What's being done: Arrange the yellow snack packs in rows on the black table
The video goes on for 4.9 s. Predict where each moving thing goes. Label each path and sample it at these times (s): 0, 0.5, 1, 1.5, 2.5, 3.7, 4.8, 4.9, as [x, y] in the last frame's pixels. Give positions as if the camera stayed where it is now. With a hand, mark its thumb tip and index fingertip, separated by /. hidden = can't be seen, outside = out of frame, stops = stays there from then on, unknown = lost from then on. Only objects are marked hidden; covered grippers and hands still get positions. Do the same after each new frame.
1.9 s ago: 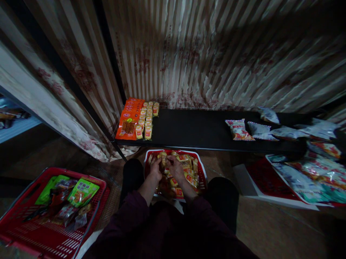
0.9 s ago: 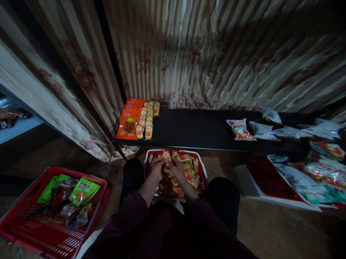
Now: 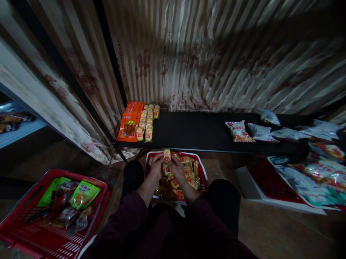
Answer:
small yellow snack pack: [167, 155] [167, 149] [165, 146] [164, 144] [163, 139] [162, 133] [161, 129] [161, 128]
left hand: [166, 159]/[164, 156] [165, 153]/[164, 150] [164, 150]/[162, 146] [162, 147]/[161, 146] [160, 142]/[160, 141] [159, 137]/[160, 135] [159, 134]/[159, 131] [159, 133]/[159, 130]
right hand: [169, 160]/[168, 156] [168, 154]/[167, 151] [167, 151]/[166, 148] [166, 148]/[166, 146] [166, 143]/[165, 141] [166, 137]/[165, 136] [164, 133]/[164, 131] [164, 132]/[163, 130]

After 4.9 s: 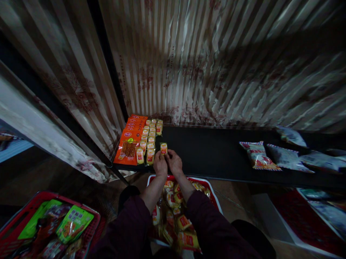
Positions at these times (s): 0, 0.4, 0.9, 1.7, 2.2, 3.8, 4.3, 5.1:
small yellow snack pack: [164, 149] [163, 146] [163, 144] [162, 138] [161, 135] stops
left hand: [161, 155]/[162, 151] [161, 152]/[162, 149] [161, 148]/[163, 145] [163, 144]/[160, 140] [163, 142]/[161, 138] unknown
right hand: [167, 154]/[166, 151] [166, 152]/[165, 149] [166, 148]/[166, 145] [164, 144]/[165, 140] [164, 141]/[164, 137] [161, 140]/[160, 136] [163, 139]/[163, 135] [162, 139]/[162, 135]

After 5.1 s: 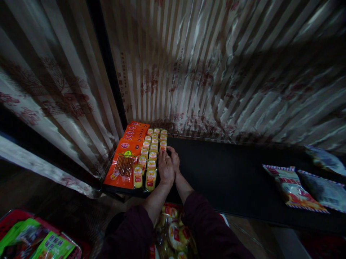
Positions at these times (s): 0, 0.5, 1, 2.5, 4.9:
left hand: [166, 157]/[166, 151] [169, 160]/[168, 153] [171, 167]/[171, 160] [172, 187]/[174, 180] [179, 249]/[183, 243]
right hand: [165, 154]/[166, 148] [168, 157]/[166, 151] [170, 165]/[168, 158] [172, 185]/[167, 177] [179, 246]/[173, 232]

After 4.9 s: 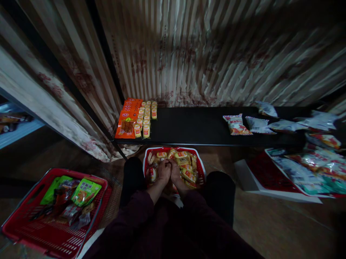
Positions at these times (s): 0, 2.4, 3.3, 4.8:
left hand: [169, 165]/[171, 162] [164, 165]/[164, 163] [163, 160]/[165, 162] [166, 156]/[164, 156]
right hand: [168, 161]/[164, 158] [171, 159]/[171, 157] [170, 160]/[172, 156] unknown

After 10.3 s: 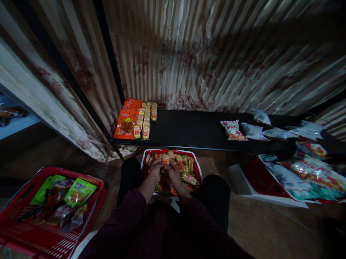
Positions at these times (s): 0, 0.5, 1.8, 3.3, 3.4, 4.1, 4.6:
small yellow snack pack: [166, 160] [166, 161] [167, 155] [164, 145] [164, 143] [162, 136] [161, 133]
left hand: [164, 164]/[161, 161] [165, 164]/[162, 160] [165, 160]/[163, 154] [163, 151]/[161, 146] [162, 150]/[161, 145] [160, 142]/[159, 138] [158, 140]/[158, 135]
right hand: [167, 164]/[166, 162] [168, 164]/[167, 161] [166, 161]/[167, 154] [165, 150]/[165, 144] [164, 149]/[165, 143] [163, 141]/[164, 136] unknown

